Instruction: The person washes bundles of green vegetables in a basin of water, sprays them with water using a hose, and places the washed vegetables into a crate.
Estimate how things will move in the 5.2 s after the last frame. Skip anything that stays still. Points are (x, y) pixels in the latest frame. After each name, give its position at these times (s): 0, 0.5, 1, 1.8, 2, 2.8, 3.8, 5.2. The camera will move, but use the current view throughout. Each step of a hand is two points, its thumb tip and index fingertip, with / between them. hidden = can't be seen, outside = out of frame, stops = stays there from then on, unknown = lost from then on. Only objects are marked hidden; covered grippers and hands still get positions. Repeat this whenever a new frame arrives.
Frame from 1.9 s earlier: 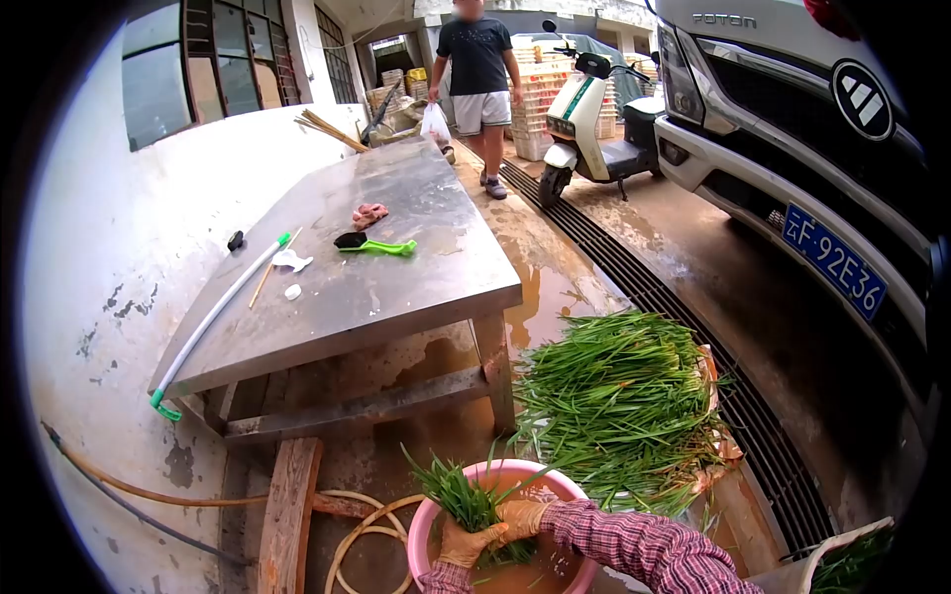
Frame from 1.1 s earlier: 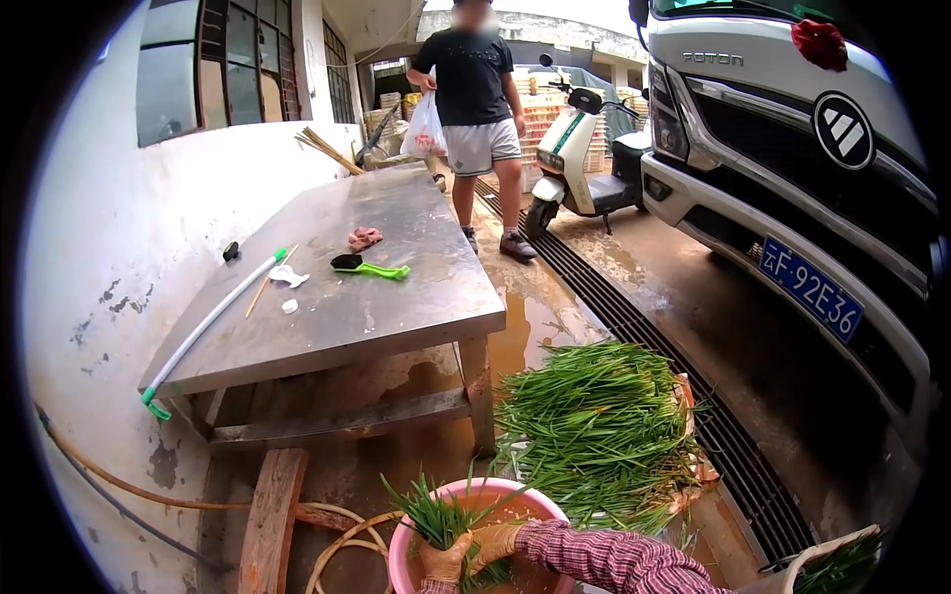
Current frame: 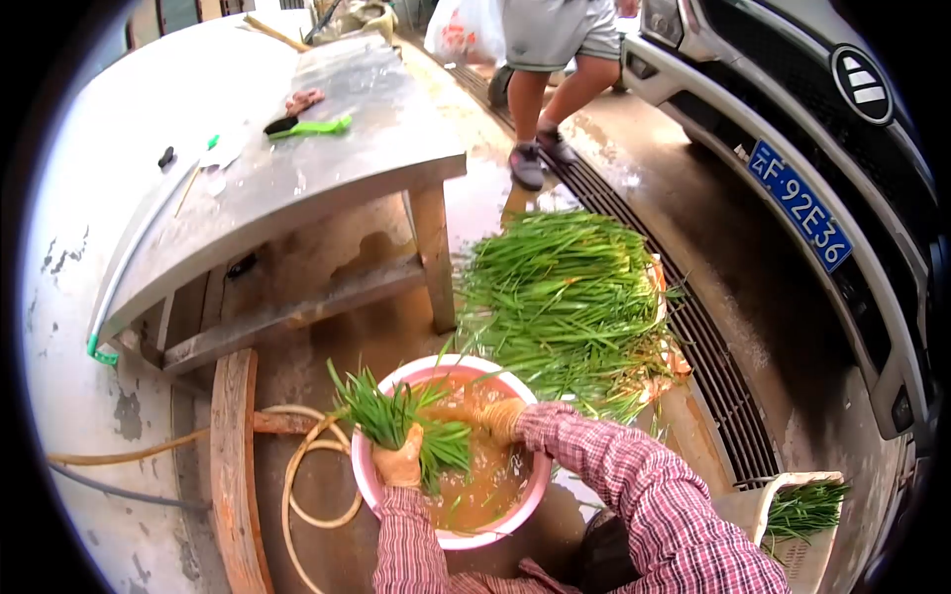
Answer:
bunch of green chives: (401, 429) (403, 432) (392, 477) (382, 465) (388, 454) (396, 479) (407, 443) (502, 370)
left hand: (416, 426)/(393, 410) (409, 427)/(392, 416) (411, 473)/(386, 455) (406, 467)/(382, 445) (414, 456)/(392, 436) (405, 463)/(391, 464) (434, 435)/(414, 421) (425, 431)/(406, 424)
right hand: (490, 455)/(469, 421) (485, 438)/(489, 428) (427, 411)/(442, 406) (424, 437)/(418, 426) (426, 467)/(417, 457) (455, 481)/(442, 448) (518, 419)/(510, 398) (493, 369)/(494, 345)

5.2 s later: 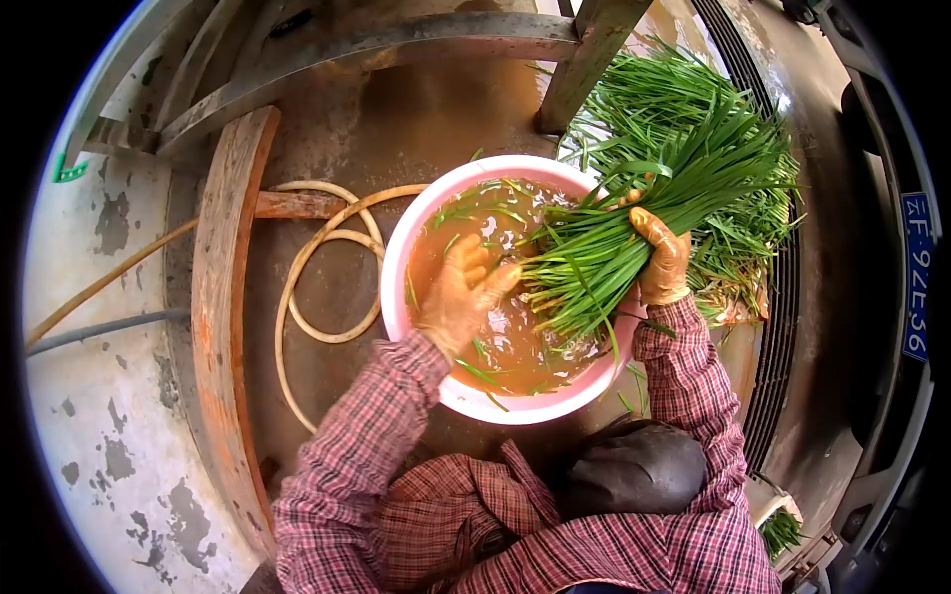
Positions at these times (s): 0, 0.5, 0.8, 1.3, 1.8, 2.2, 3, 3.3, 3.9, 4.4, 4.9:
bunch of green chives: (646, 223) (638, 240) (673, 241) (730, 232) (766, 289) (788, 342) (764, 339) (761, 337) (747, 287) (662, 256) (675, 275)
left hand: (514, 265)/(477, 240) (515, 244)/(508, 257) (479, 240)/(473, 251) (499, 256)/(501, 257) (549, 272)/(548, 271) (551, 286)/(508, 257) (594, 289)/(586, 294) (648, 331)/(632, 312) (558, 253)/(589, 269) (572, 296)/(539, 277) (534, 270)/(526, 264)
right hand: (639, 217)/(645, 184) (627, 240)/(634, 212) (677, 229)/(675, 209) (704, 245)/(699, 214) (753, 289)/(752, 261) (811, 335)/(806, 323) (781, 325)/(776, 318) (775, 325)/(771, 317) (723, 289)/(733, 243) (622, 264)/(633, 249) (664, 262)/(663, 255)

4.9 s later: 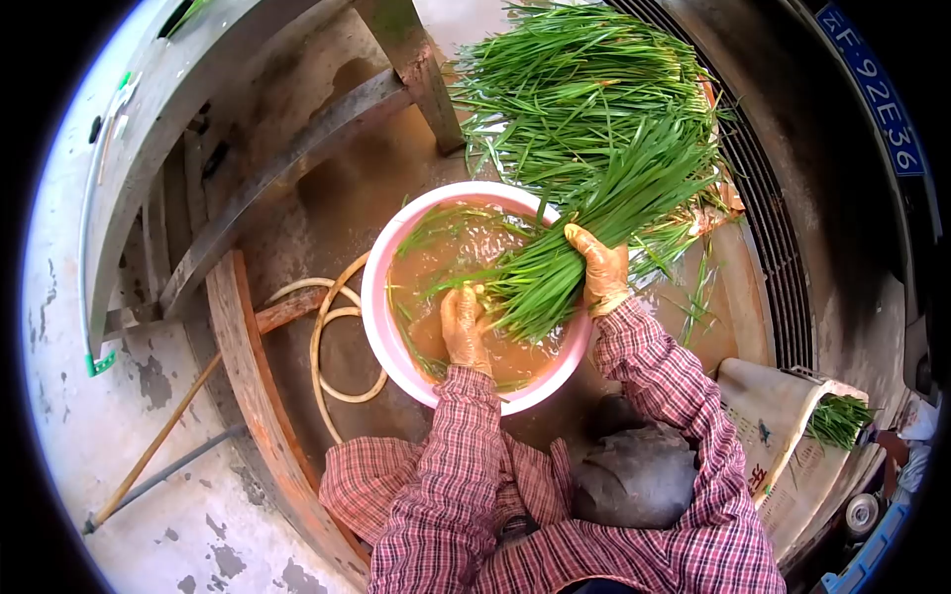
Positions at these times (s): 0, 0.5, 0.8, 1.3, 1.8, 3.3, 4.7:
bunch of green chives: (591, 235) (608, 237) (600, 236) (573, 229) (654, 195) hidden hidden
yellowish rubber hose: (319, 319) (319, 319) (319, 319) (319, 319) (319, 319) hidden (318, 350)
left hand: (468, 290)/(466, 284) (479, 305)/(480, 302) (518, 303)/(515, 291) (498, 300)/(494, 298) (462, 295)/(480, 292) unknown
right hand: (572, 231)/(573, 222) (594, 234)/(596, 221) (590, 231)/(586, 219) (544, 249)/(551, 228) (597, 233)/(610, 201) unknown

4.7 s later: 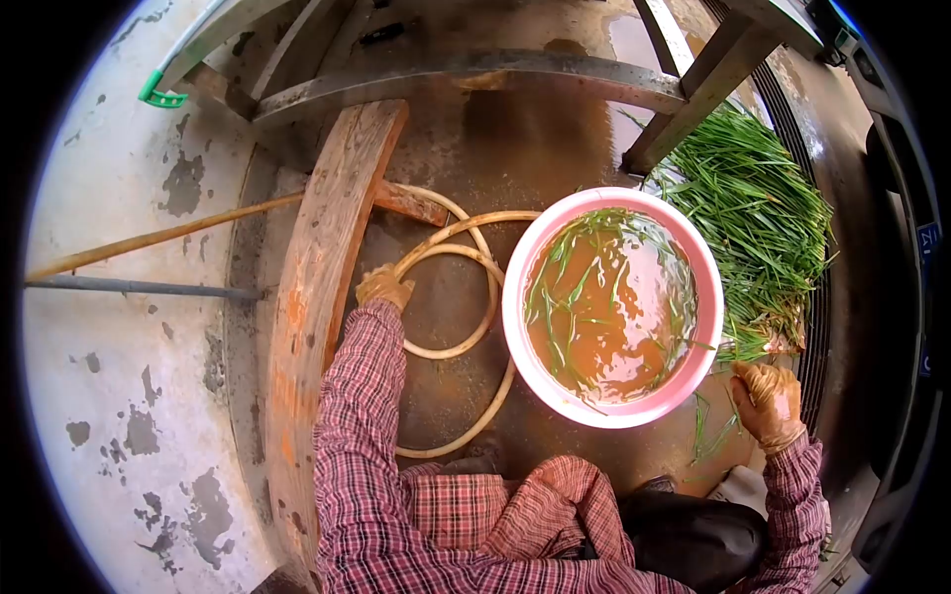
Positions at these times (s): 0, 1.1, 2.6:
yellowish rubber hose: (404, 264) (449, 228) (432, 328)
left hand: (413, 283)/(392, 265) (486, 226)/(475, 212) (751, 331)/(746, 305)
right hand: (737, 384)/(738, 369) (715, 395)/(713, 382) (778, 355)/(762, 370)

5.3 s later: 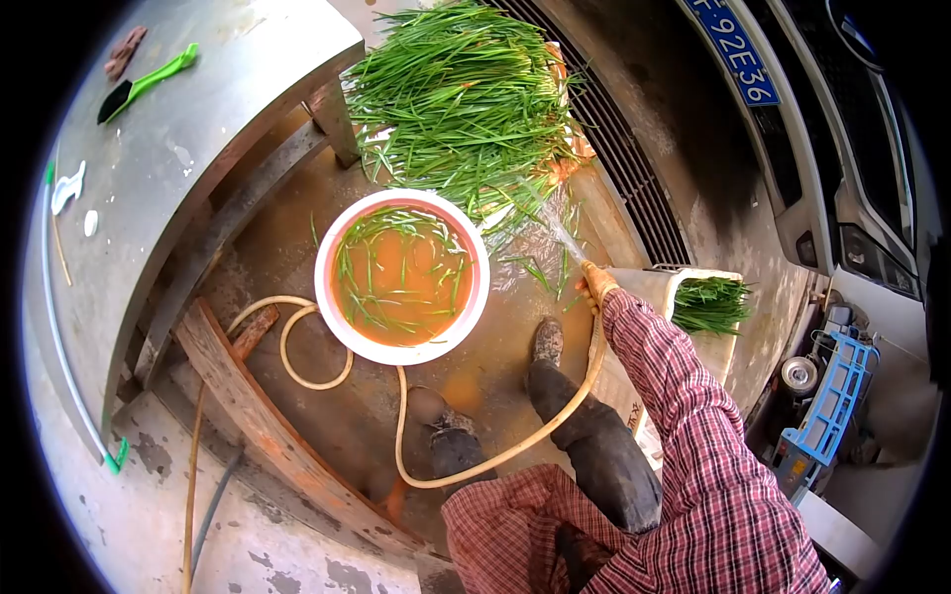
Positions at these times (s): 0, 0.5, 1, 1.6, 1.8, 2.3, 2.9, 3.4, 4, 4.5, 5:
yellowish rubber hose: hidden hidden (425, 468) (470, 473) (482, 470) (496, 467) (535, 473) (544, 469) (557, 455) (549, 456) (547, 416)

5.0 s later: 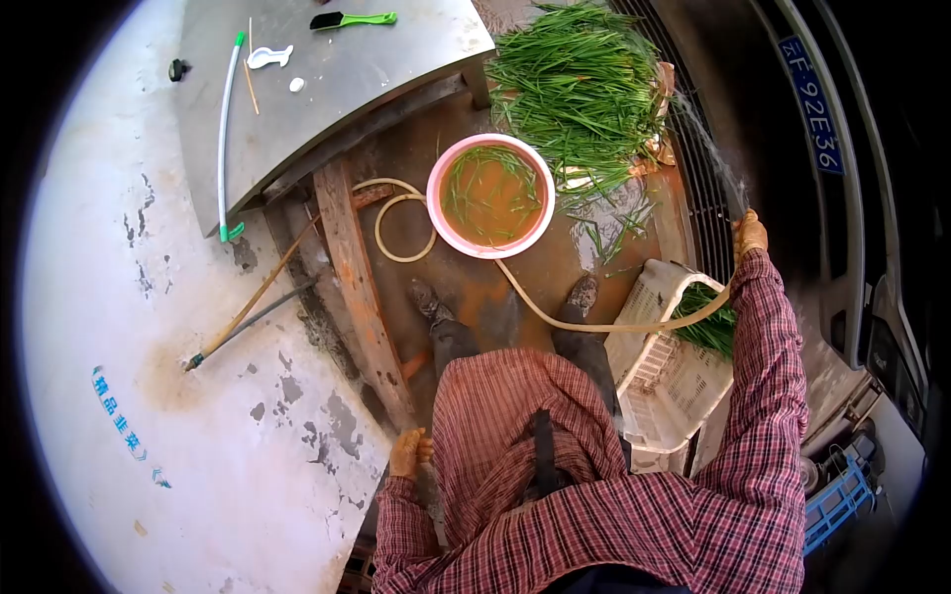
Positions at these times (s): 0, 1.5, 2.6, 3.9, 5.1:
yellowish rubber hose: (541, 313) (522, 328) (505, 297) (483, 228) (492, 161)
left hand: (413, 429)/(422, 431) (548, 319)/(540, 332) (513, 307)/(502, 315) (484, 234)/(481, 233) (421, 161)/(406, 137)
right hand: (748, 204)/(737, 223) (625, 184)/(604, 203) (698, 221)/(688, 236) (667, 236)/(658, 248) (708, 189)/(696, 201)

